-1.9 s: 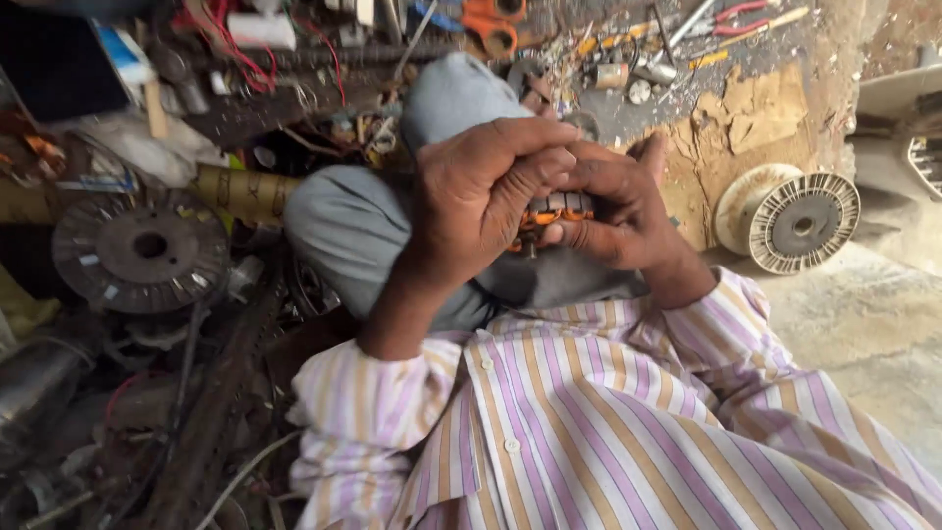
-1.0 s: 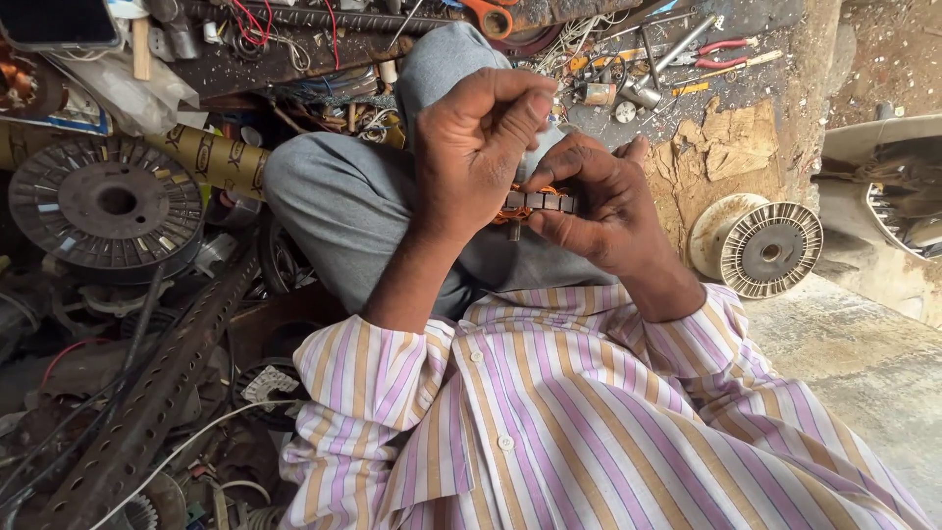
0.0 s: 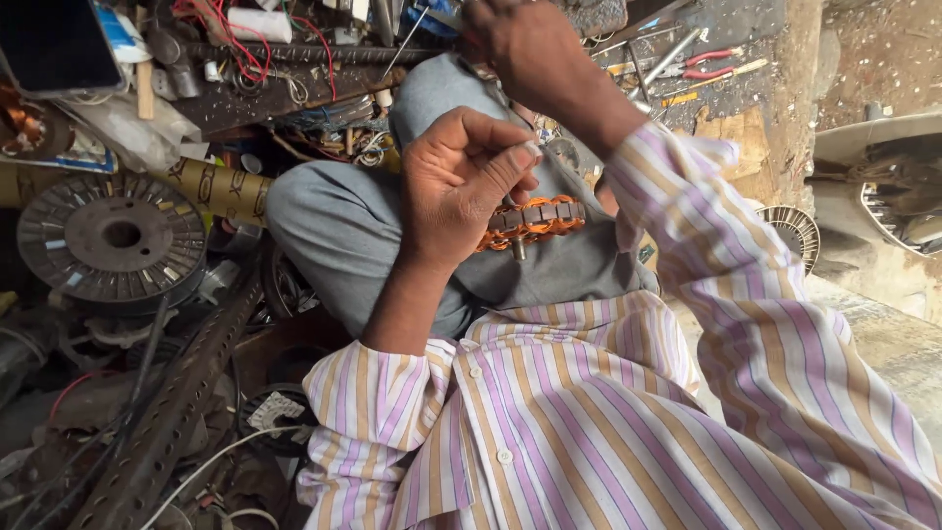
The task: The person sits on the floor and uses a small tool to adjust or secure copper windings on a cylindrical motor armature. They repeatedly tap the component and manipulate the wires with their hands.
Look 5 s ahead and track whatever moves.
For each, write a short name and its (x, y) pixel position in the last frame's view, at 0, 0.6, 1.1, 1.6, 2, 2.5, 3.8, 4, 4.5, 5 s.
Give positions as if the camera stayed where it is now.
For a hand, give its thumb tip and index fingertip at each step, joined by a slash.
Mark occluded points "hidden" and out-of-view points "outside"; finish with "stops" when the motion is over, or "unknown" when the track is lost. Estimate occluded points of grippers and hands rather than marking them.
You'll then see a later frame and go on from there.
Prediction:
copper-wound motor armature with shaft: (524, 219) (524, 219) (524, 219) (524, 219) (515, 219) (505, 213) (507, 235) (514, 237) (521, 251) (521, 268)
orange-handled scissors: (465, 26) (583, 177) (615, 102) (585, 30) (590, 3) stops
small white insulation piece: (536, 144) (542, 134) (541, 138) (548, 142) (506, 124) (507, 232) (518, 254) (523, 256) (532, 254) (529, 275)
left hand: (526, 150)/(521, 140) (534, 139)/(529, 127) (534, 140)/(527, 130) (545, 159)/(543, 140) (500, 136)/(500, 112) (506, 243)/(503, 232) (512, 257)/(499, 221) (515, 261)/(502, 227) (519, 263)/(511, 251) (526, 287)/(517, 278)
right hand: (468, 50)/(475, 24) (597, 205)/(582, 144) (610, 133)/(613, 85) (567, 30)/(571, 23) (536, 232)/(526, 193) (535, 237)/(526, 199) (541, 259)/(528, 225) (527, 269)/(529, 226) (532, 270)/(529, 235) (535, 294)/(540, 250)

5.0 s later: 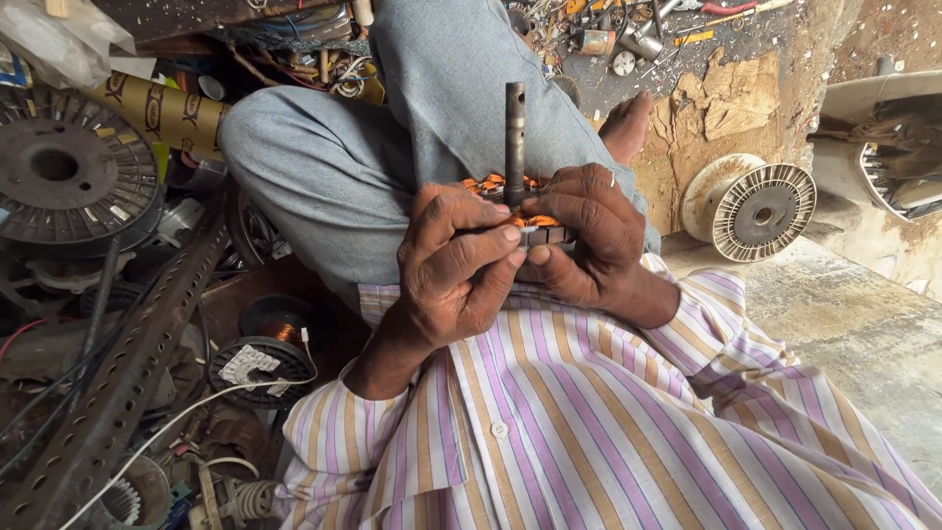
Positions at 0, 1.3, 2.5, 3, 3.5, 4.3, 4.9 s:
copper-wound motor armature with shaft: (521, 225) (525, 173) (505, 178) stops
orange-handled scissors: outside outside outside outside outside (602, 10) (577, 83)
left hand: (523, 245)/(514, 235) (493, 188)/(512, 185) (463, 15)/outside (492, 10)/outside (498, 2)/outside (513, 23)/(515, 2) (511, 12)/(509, 1)
right hand: (532, 253)/(540, 203) (544, 197)/(542, 155) outside unknown

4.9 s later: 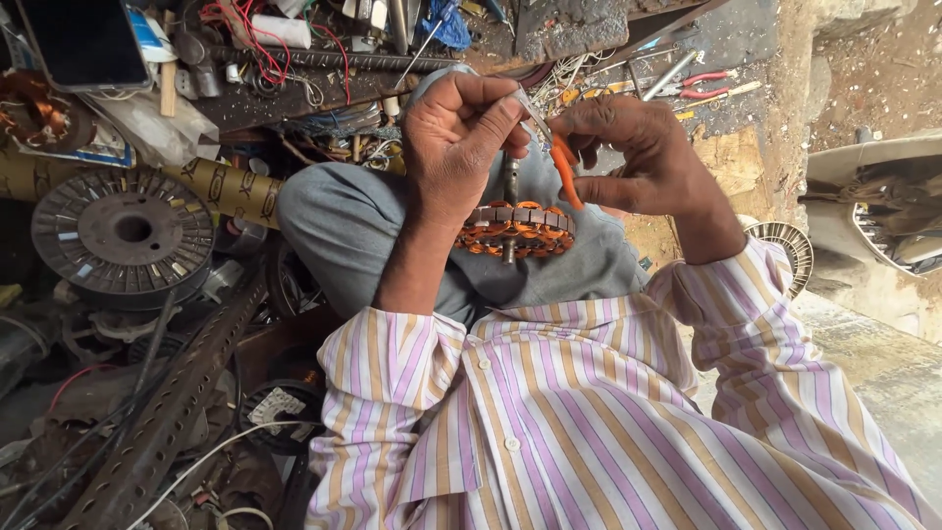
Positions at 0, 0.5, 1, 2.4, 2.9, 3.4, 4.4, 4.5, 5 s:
copper-wound motor armature with shaft: (512, 227) (512, 227) (512, 227) (510, 232) (508, 234) (516, 235) (504, 216) (505, 214) (538, 254)
orange-handled scissors: (558, 149) (572, 99) (582, 38) hidden hidden hidden (575, 24) stops
small white insulation piece: (520, 97) (523, 103) (510, 90) (513, 251) (514, 247) (518, 252) (498, 227) (495, 222) hidden
left hand: (511, 102)/(510, 95) (514, 108)/(510, 101) (516, 104)/(520, 74) (498, 276)/(510, 257) (511, 267)/(512, 248) (515, 257)/(502, 223) (486, 233)/(473, 218) (488, 230)/(475, 214) (516, 264)/(528, 256)
right hand: (572, 188)/(558, 125) (577, 132)/(570, 81) (543, 64)/(555, 77) (535, 258)/(524, 223) (521, 261)/(518, 226) (532, 260)/(521, 223) (504, 245)/(501, 202) (508, 242)/(504, 200) (561, 272)/(544, 234)

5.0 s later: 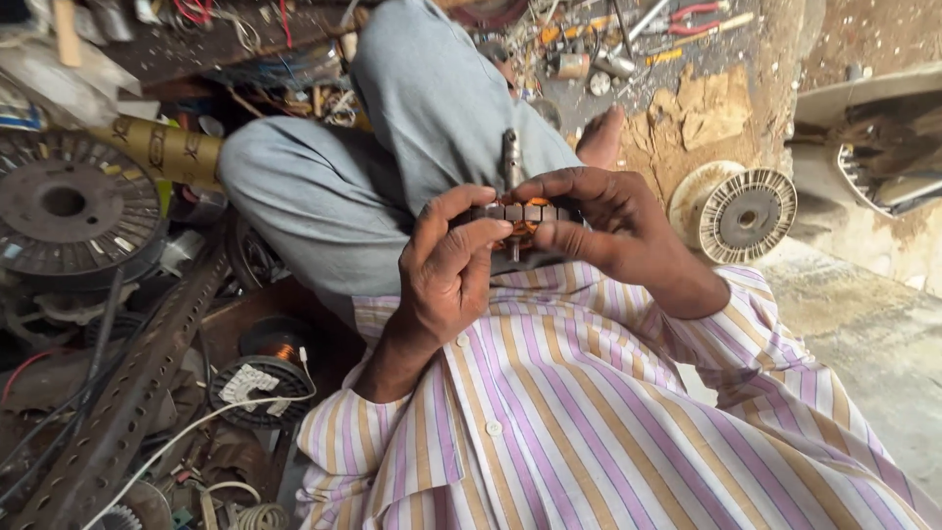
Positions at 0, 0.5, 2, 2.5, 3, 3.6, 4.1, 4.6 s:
orange-handled scissors: outside outside outside outside (553, 21) (560, 177) (577, 79) hidden
left hand: (491, 225)/(503, 216) (498, 230)/(511, 228) (508, 132)/(495, 80) (501, 137)/(502, 114) (499, 147)/(502, 133) (510, 145)/(510, 127) (508, 146)/(509, 133) (505, 140)/(505, 113)
right hand: (539, 232)/(521, 191) (537, 234)/(535, 202) (530, 63)/(530, 35) unknown

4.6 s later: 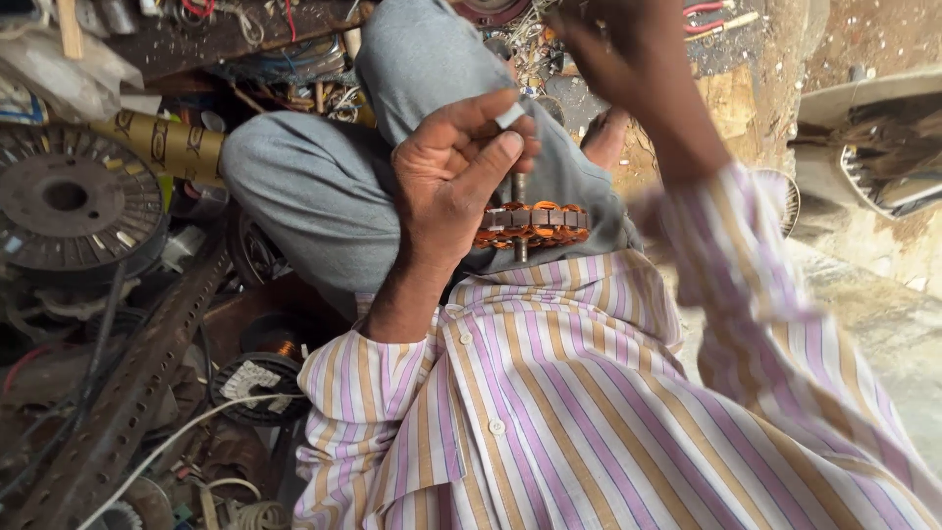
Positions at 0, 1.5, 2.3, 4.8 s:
small white insulation piece: (509, 116) (522, 232) (522, 234) hidden
left hand: (510, 137)/(511, 110) (520, 255)/(522, 236) (515, 236)/(510, 215) unknown

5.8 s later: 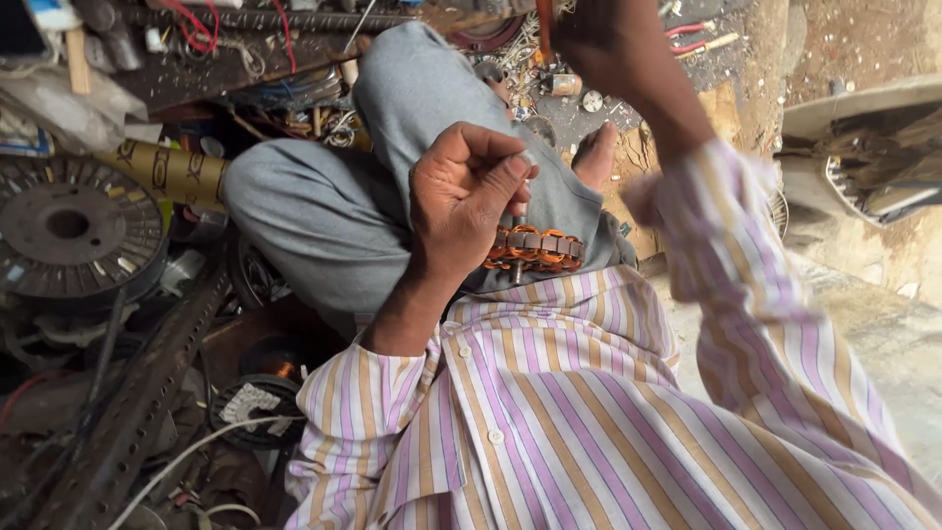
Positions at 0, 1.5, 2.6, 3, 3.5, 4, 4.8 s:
small white insulation piece: (527, 158) (526, 144) (527, 247) (531, 248) (529, 251) (533, 250) (518, 264)
left hand: (519, 157)/(514, 148) (524, 155)/(522, 136) (516, 265)/(522, 251) (518, 263)/(525, 248) (537, 275)/(533, 256) (542, 269)/(538, 254) (501, 268)/(500, 258)
right hand: (552, 61)/outside (564, 35)/(577, 13) (553, 257)/(543, 224) (541, 261)/(539, 226) (538, 264)/(536, 227) (546, 266)/(537, 227) (550, 261)/(539, 223)

